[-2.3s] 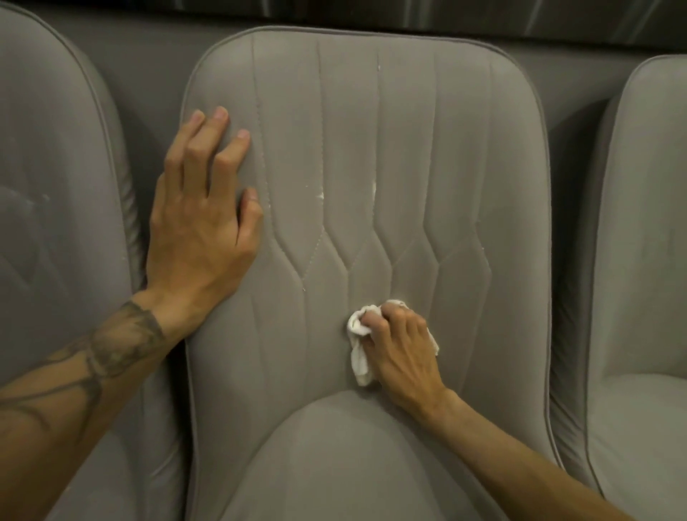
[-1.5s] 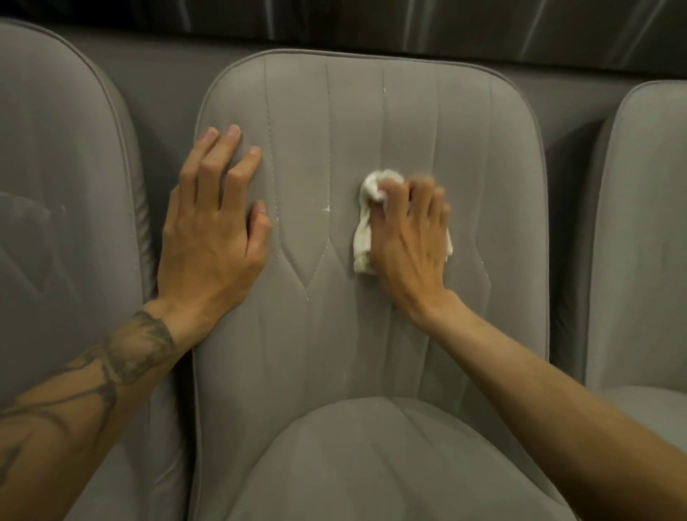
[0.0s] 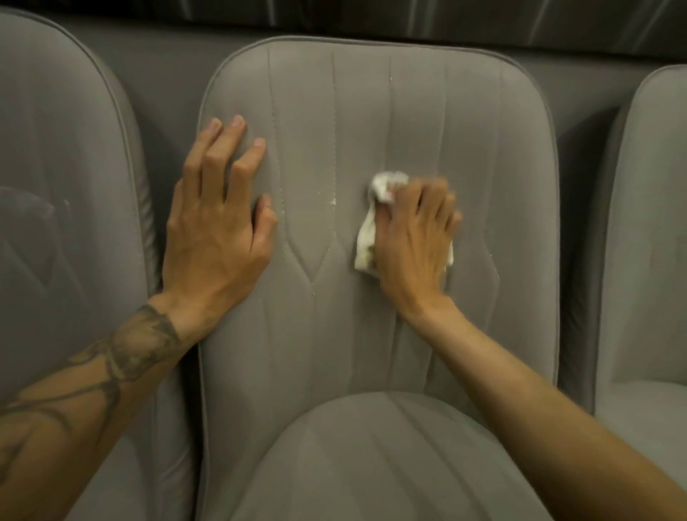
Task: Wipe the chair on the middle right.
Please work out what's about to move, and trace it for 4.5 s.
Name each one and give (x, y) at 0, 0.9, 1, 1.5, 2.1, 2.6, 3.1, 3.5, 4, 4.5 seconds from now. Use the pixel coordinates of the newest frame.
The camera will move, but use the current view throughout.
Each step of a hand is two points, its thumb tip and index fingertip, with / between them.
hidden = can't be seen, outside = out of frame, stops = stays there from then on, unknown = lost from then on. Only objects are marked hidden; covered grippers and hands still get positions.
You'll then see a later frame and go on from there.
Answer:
white cleaning cloth: (380, 222) (381, 245) (394, 236) (343, 200) (342, 188) (334, 195) (306, 176) (292, 147) (259, 189) (287, 255)
left hand: (257, 197)/(249, 137) (254, 195)/(246, 137) (255, 196)/(247, 136) (250, 195)/(248, 137) (246, 194)/(247, 135) (245, 196)/(246, 136) (239, 195)/(236, 133) (238, 196)/(235, 132) (208, 187)/(202, 134) (216, 179)/(205, 134)
right hand: (392, 200)/(406, 203) (386, 220)/(399, 221) (395, 214)/(407, 209) (326, 183)/(328, 166) (344, 159)/(359, 157) (338, 168)/(352, 170) (307, 145)/(324, 144) (291, 115)/(308, 116) (251, 155)/(267, 146) (288, 232)/(301, 219)

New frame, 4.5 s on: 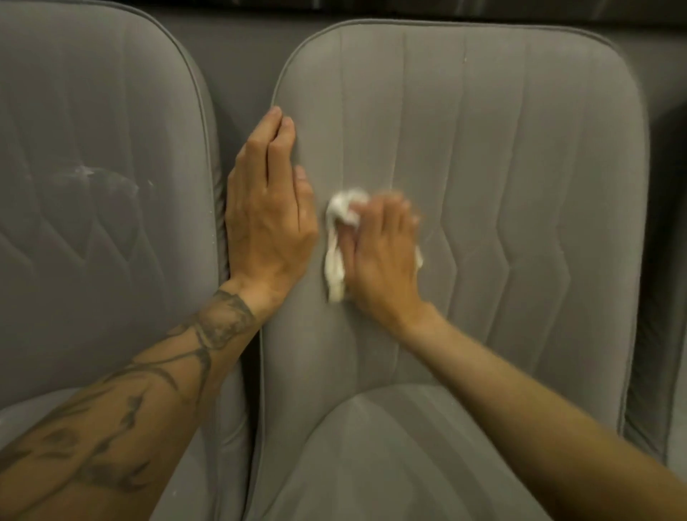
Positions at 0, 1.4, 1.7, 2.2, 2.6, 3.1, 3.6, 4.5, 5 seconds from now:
white cleaning cloth: (348, 243) (385, 350) (385, 372) (330, 277) (293, 197) (263, 252) (289, 301) (316, 504) (413, 459)
left hand: (288, 164)/(280, 120) (292, 164)/(279, 119) (294, 165)/(281, 119) (280, 165)/(280, 130) (262, 275)/(249, 224) (271, 336)/(254, 278) (258, 361)/(253, 302) outside outside
right hand: (351, 219)/(363, 207) (378, 340)/(378, 324) (383, 350)/(383, 343) (325, 251)/(332, 242) (289, 169)/(306, 163) (252, 226)/(267, 212) (283, 276)/(294, 269) (303, 463)/(320, 457) (435, 430)/(447, 431)

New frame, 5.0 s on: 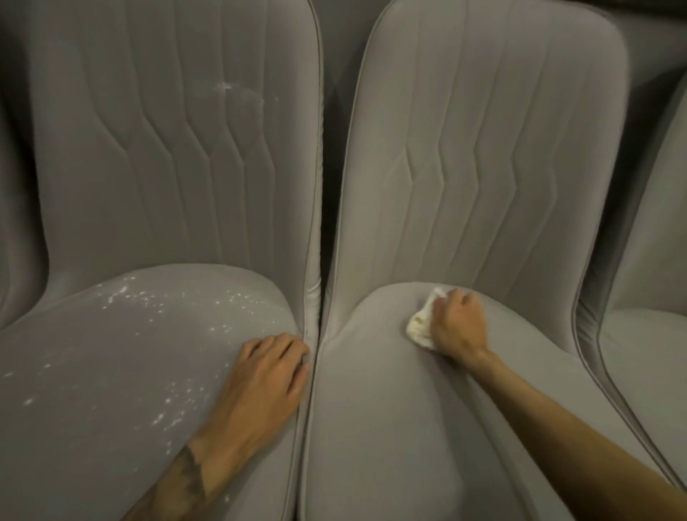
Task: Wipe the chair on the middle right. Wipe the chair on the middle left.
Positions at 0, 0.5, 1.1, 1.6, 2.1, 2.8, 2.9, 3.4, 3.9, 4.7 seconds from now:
white cleaning cloth: (427, 321) (448, 299) (360, 322) (280, 387) (249, 394) (248, 338) (221, 336) (209, 336) (241, 315) (249, 303)
left hand: (305, 360)/(308, 365) (309, 353)/(307, 359) (308, 348)/(307, 351) (229, 387)/(241, 376) (37, 405)/(59, 395) (32, 329)/(24, 344) (37, 324)/(25, 339) (38, 318)/(28, 335) (34, 321)/(29, 338) (39, 321)/(39, 337)
right hand: (446, 300)/(453, 305) (456, 283)/(461, 284) (363, 300)/(367, 302) (282, 352)/(291, 353) (254, 382)/(259, 382) (264, 311)/(273, 312) (227, 317)/(234, 318) (211, 307)/(227, 311) (248, 293)/(264, 296) (254, 284)/(269, 285)

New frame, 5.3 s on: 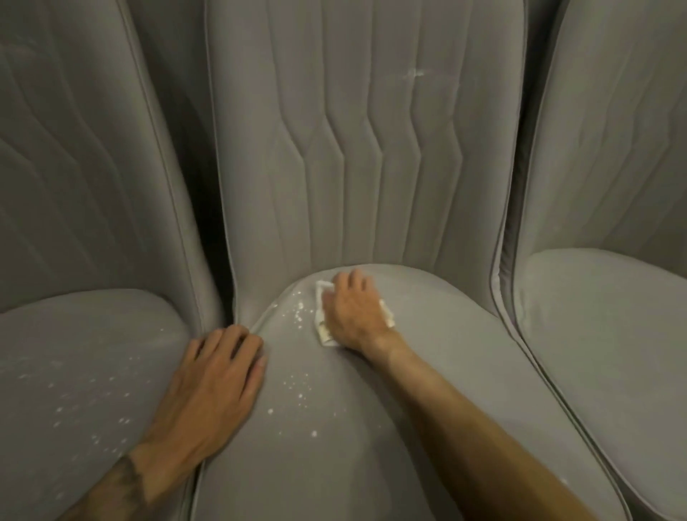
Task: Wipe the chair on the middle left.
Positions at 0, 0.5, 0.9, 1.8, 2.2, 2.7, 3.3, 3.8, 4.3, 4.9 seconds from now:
white cleaning cloth: (332, 314) (316, 319) (301, 319) (280, 335) (292, 322) (313, 357) (324, 374) (317, 406) (381, 381) (434, 360)
left hand: (255, 358)/(255, 357) (245, 359)/(251, 355) (244, 358)/(250, 353) (232, 363)/(244, 362) (234, 364)/(245, 365) (232, 367)/(242, 364) (241, 376)/(242, 372) (243, 384)/(244, 359) stops
right hand: (334, 295)/(336, 290) (313, 292)/(322, 288) (297, 295)/(308, 290) (268, 311)/(277, 307) (286, 308)/(295, 306) (301, 330)/(309, 325) (319, 343)/(325, 341) (306, 376)/(315, 373) (373, 351)/(379, 346) (433, 333)/(433, 331)

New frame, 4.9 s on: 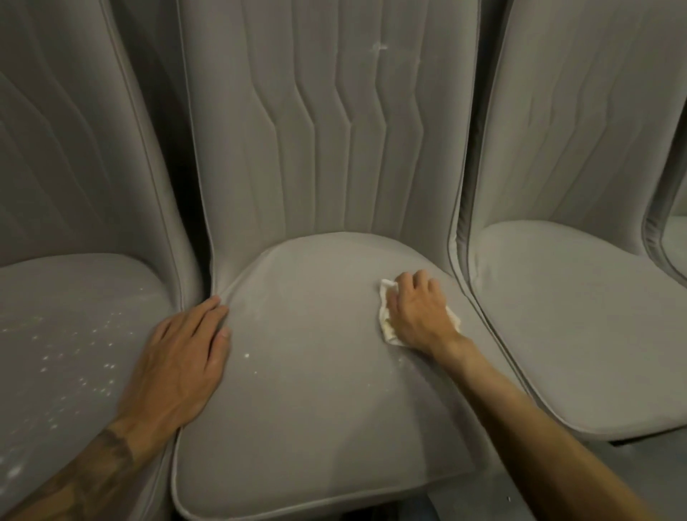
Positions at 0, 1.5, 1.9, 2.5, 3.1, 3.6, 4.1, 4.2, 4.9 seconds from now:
white cleaning cloth: (395, 314) (436, 354) (448, 366) (419, 407) (407, 415) (321, 432) (304, 415) (335, 358) (270, 330)
left hand: (224, 332)/(222, 312) (223, 332)/(221, 312) (223, 332)/(222, 312) (224, 334)/(221, 315) (208, 362)/(201, 340) (205, 378)/(201, 354) (203, 377)/(200, 354) stops
right hand: (394, 289)/(396, 289) (435, 321)/(435, 318) (448, 334)/(452, 339) (415, 377)/(417, 378) (414, 393)/(406, 390) (320, 400)/(321, 400) (294, 379)/(301, 381) (334, 332)/(338, 332) (261, 307)/(272, 302)

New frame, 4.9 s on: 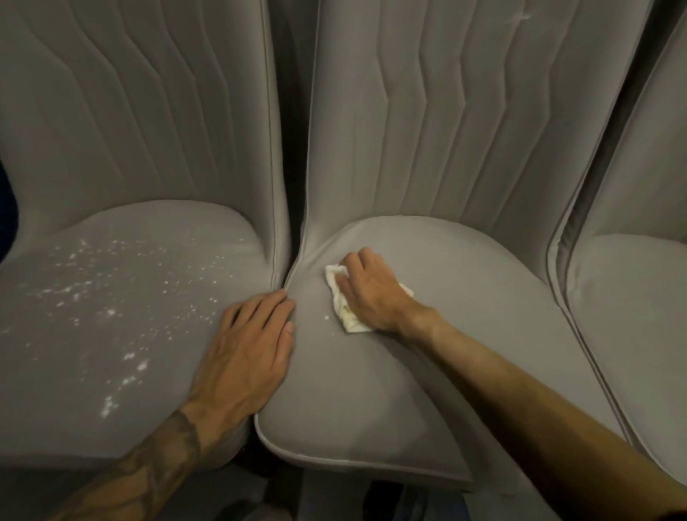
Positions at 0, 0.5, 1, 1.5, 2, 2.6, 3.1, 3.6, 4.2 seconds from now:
white cleaning cloth: (348, 299) (330, 294) (309, 401) (303, 390) (296, 320) (288, 392) (302, 357) (308, 304) (307, 333)
left hand: (286, 323)/(287, 305) (272, 330)/(278, 312) (273, 330)/(276, 310) (273, 331)/(271, 311) (271, 320)/(275, 299) (253, 323)/(253, 301) (254, 324)/(255, 298) (250, 322)/(256, 298) (258, 313)/(261, 305)
right hand: (344, 276)/(352, 274) (320, 265)/(328, 263) (288, 371)/(302, 373) (287, 355)/(298, 355) (283, 288)/(296, 285) (271, 363)/(282, 360) (286, 325)/(297, 321) (296, 278)/(308, 272) (299, 302)/(309, 300)

